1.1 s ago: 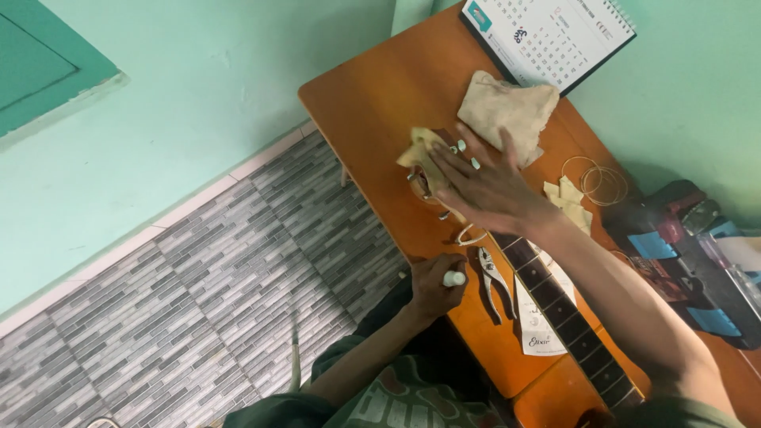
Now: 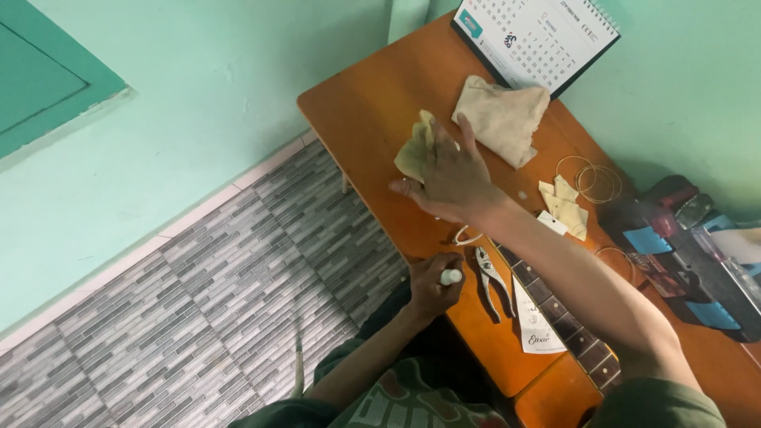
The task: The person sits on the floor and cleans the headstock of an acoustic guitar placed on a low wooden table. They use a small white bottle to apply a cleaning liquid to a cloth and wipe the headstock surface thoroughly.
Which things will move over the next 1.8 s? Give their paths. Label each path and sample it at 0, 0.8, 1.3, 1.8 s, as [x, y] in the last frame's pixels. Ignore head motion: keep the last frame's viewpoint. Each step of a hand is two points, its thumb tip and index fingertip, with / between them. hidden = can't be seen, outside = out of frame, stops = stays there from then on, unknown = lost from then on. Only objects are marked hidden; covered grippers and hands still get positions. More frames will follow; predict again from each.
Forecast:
right hand: [389, 183]/[431, 149] [442, 137]/[433, 113] [423, 168]/[407, 154] [456, 144]/[425, 144]

